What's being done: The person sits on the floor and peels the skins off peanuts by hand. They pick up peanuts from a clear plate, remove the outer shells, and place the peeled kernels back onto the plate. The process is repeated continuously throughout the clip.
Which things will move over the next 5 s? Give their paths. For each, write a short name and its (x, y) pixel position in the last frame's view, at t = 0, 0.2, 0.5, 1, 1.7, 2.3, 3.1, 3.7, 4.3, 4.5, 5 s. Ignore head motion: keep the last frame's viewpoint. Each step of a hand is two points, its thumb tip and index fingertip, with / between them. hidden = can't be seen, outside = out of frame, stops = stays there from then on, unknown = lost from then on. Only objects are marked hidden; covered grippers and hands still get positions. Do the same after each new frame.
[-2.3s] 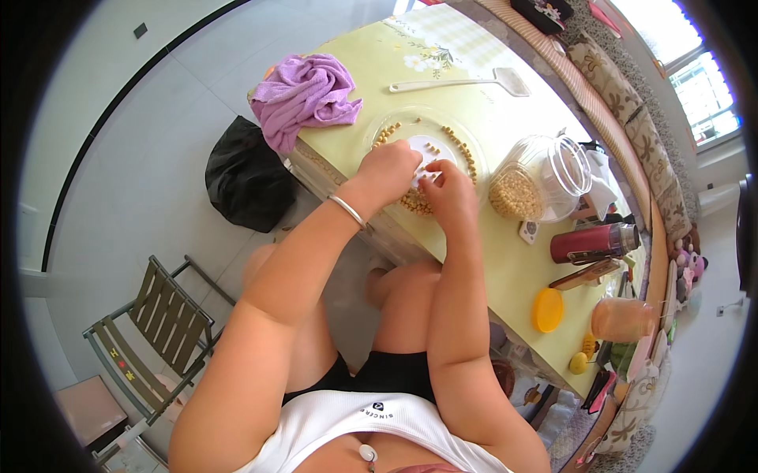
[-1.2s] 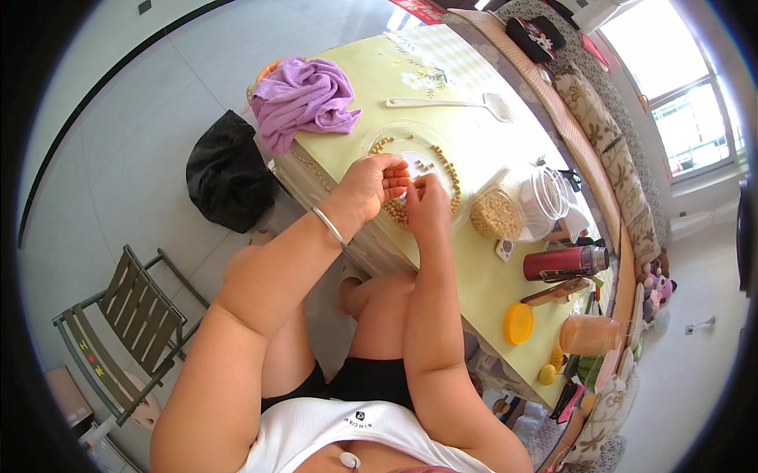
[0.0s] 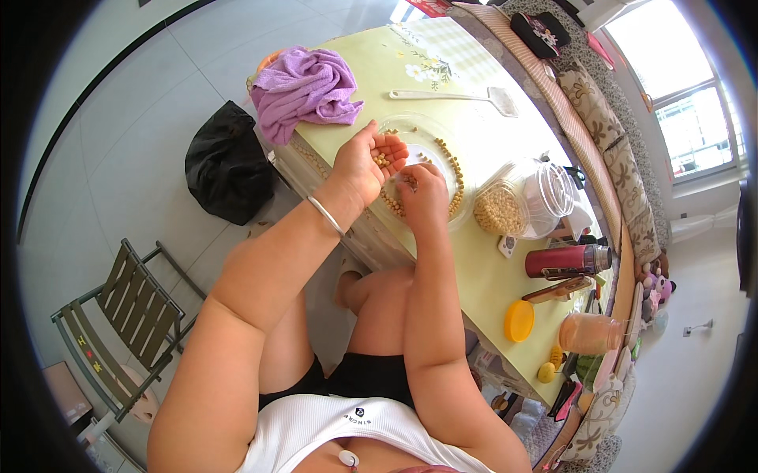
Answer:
handful of small tan peanuts: (381, 160) (386, 169) (391, 174) (391, 163) (389, 162) (387, 155) (388, 164) (387, 164) (399, 175) (397, 172) (383, 155)
left hand: (372, 122)/(394, 138) (383, 129)/(401, 149) (389, 131)/(406, 155) (378, 123)/(404, 145) (383, 125)/(402, 145) (373, 116)/(398, 136) (384, 127)/(401, 146) (382, 128)/(397, 146) (397, 134)/(412, 155) (394, 132)/(410, 152) (375, 120)/(394, 138)
right hand: (401, 184)/(405, 170) (414, 181)/(413, 176) (431, 170)/(430, 166) (419, 173)/(426, 159) (425, 177)/(425, 171) (422, 176)/(426, 162) (413, 180)/(414, 177) (411, 189)/(412, 184) (417, 169)/(419, 161) (427, 166)/(430, 156) (382, 194)/(387, 171)

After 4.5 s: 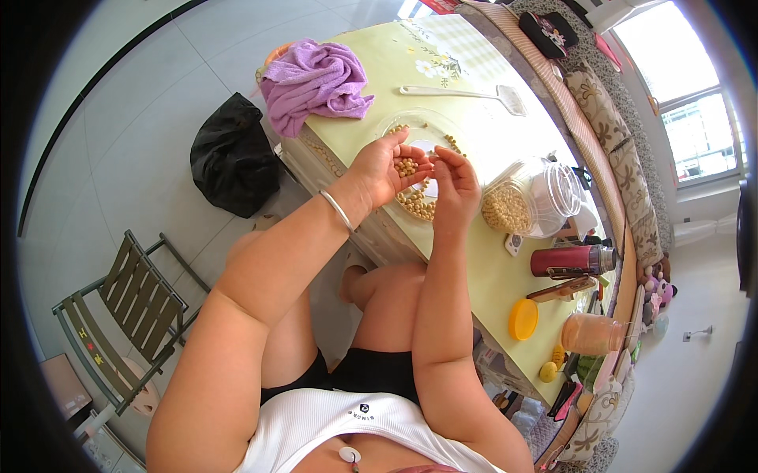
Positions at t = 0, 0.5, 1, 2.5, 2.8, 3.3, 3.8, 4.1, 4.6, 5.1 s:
handful of small tan peanuts: (406, 167) (392, 150) (398, 158) (405, 166) (405, 166) (405, 166) (406, 166) stops
left hand: (404, 127)/(419, 148) (385, 115)/(404, 133) (397, 124)/(411, 142) (412, 140)/(421, 152) (412, 141)/(422, 152) (414, 142)/(422, 152) (415, 145)/(423, 152) (415, 145)/(422, 151) (417, 144)/(424, 152) (422, 144)/(427, 152)
right hand: (437, 162)/(439, 152) (391, 189)/(396, 166) (417, 183)/(418, 177) (421, 180)/(422, 173) (420, 179)/(420, 174) (416, 184)/(418, 175) (414, 185)/(417, 172) stops

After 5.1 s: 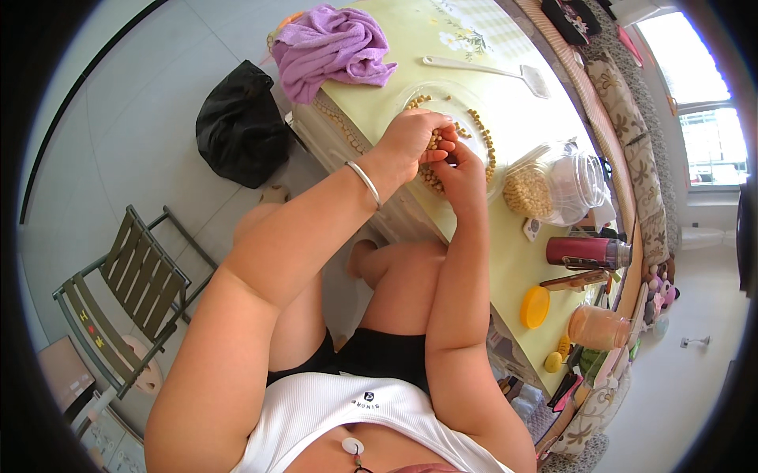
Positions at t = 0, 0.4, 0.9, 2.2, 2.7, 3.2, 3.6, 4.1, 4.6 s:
left hand: (447, 117)/(451, 126) (449, 117)/(453, 126) (452, 118)/(455, 126) (458, 120)/(459, 129) (460, 121)/(460, 129) (460, 122)/(460, 130) stops

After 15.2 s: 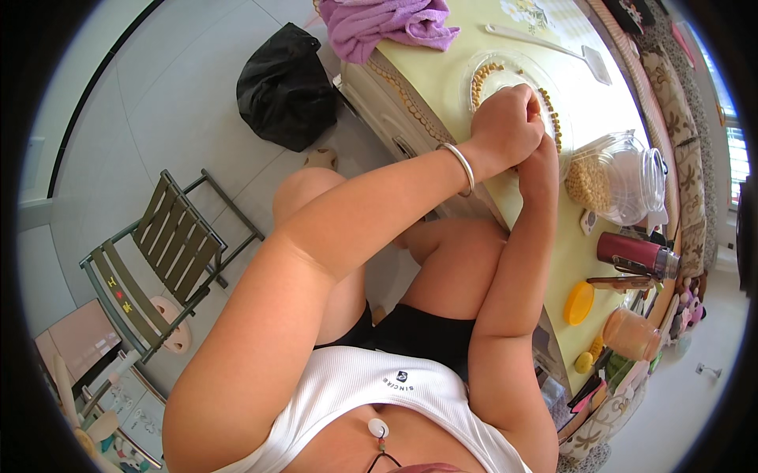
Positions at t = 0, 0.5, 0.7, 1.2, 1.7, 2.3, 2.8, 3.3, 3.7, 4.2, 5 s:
right hand: (512, 130)/(509, 120) (515, 130)/(510, 120) (519, 127)/(512, 118) (523, 124)/(516, 121) (518, 128)/(513, 119) (505, 135)/(503, 124) (497, 133)/(501, 127) (496, 129)/(499, 125) (494, 129)/(499, 126) (500, 135)/(501, 124) (511, 135)/(505, 127)

